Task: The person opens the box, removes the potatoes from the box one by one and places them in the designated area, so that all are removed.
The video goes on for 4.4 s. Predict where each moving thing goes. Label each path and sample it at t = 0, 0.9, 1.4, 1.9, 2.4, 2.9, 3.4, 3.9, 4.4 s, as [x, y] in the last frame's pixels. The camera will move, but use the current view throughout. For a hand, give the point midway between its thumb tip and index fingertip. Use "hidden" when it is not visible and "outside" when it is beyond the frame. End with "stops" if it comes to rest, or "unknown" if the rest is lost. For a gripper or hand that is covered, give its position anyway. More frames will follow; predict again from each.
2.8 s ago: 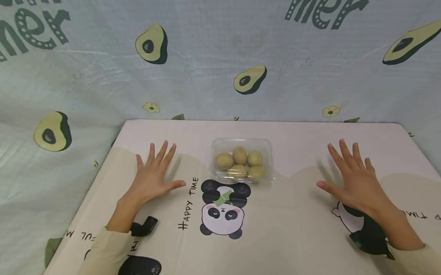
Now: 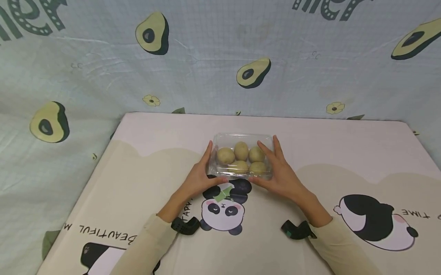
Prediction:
right hand: [251, 161] [256, 155] [261, 154] unknown

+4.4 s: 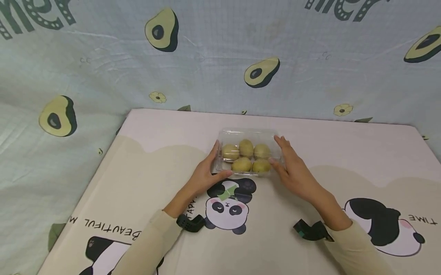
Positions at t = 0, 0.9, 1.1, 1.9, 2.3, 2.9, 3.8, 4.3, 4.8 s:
right hand: [269, 148] [278, 137] [279, 135] [275, 129] [273, 127] [271, 133] [271, 137] [275, 130] [254, 132]

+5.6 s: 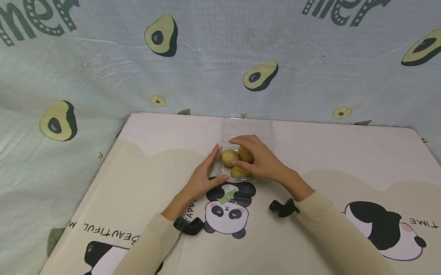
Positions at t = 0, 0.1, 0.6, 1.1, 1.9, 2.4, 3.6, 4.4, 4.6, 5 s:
small yellow potato: [230, 158] [230, 158] [230, 158] [230, 158] [230, 158] [230, 159] [236, 150] [259, 135] [265, 134] [279, 130]
right hand: [228, 154] [228, 154] [225, 157] [224, 158] [224, 158] [224, 159] [230, 151] [254, 136] [260, 134] [274, 131]

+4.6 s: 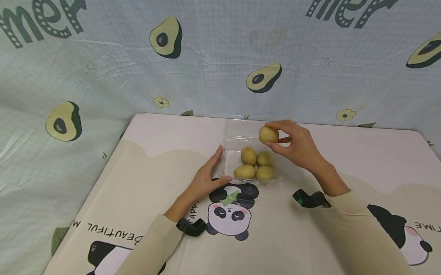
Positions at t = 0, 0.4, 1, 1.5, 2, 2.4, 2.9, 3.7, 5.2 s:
small yellow potato: [269, 135] [282, 132] [300, 133] [308, 138] [309, 147] [310, 149] stops
right hand: [264, 136] [277, 133] [295, 134] [304, 138] [304, 147] [304, 149] [303, 148] [303, 149] [293, 141]

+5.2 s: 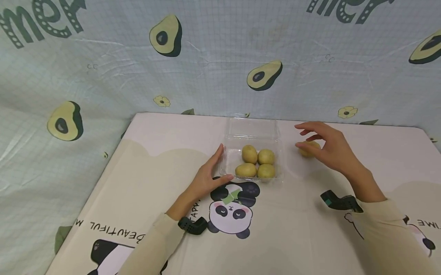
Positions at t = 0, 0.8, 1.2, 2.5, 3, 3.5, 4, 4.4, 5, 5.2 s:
small yellow potato: [249, 154] [249, 154] [249, 154] [238, 158] [237, 158] [237, 159] [239, 156] [245, 149] [261, 145] [267, 143]
right hand: [294, 139] [251, 153] [248, 154] [232, 158] [230, 158] [229, 158] [232, 155] [238, 150] [254, 146] [261, 145]

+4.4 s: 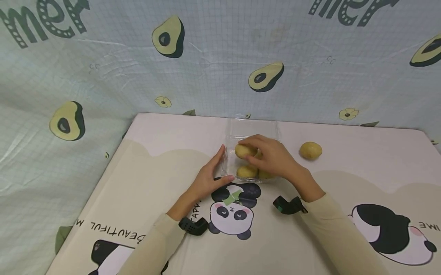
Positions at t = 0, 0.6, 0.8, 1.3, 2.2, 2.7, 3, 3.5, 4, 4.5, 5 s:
small yellow potato: [246, 150] [262, 146] [269, 144] [287, 139] [321, 139] [336, 144] [339, 146] [338, 151] [334, 156] stops
right hand: [239, 151] [256, 147] [262, 146] [283, 141] [318, 141] [331, 146] [335, 147] [334, 153] [330, 157] stops

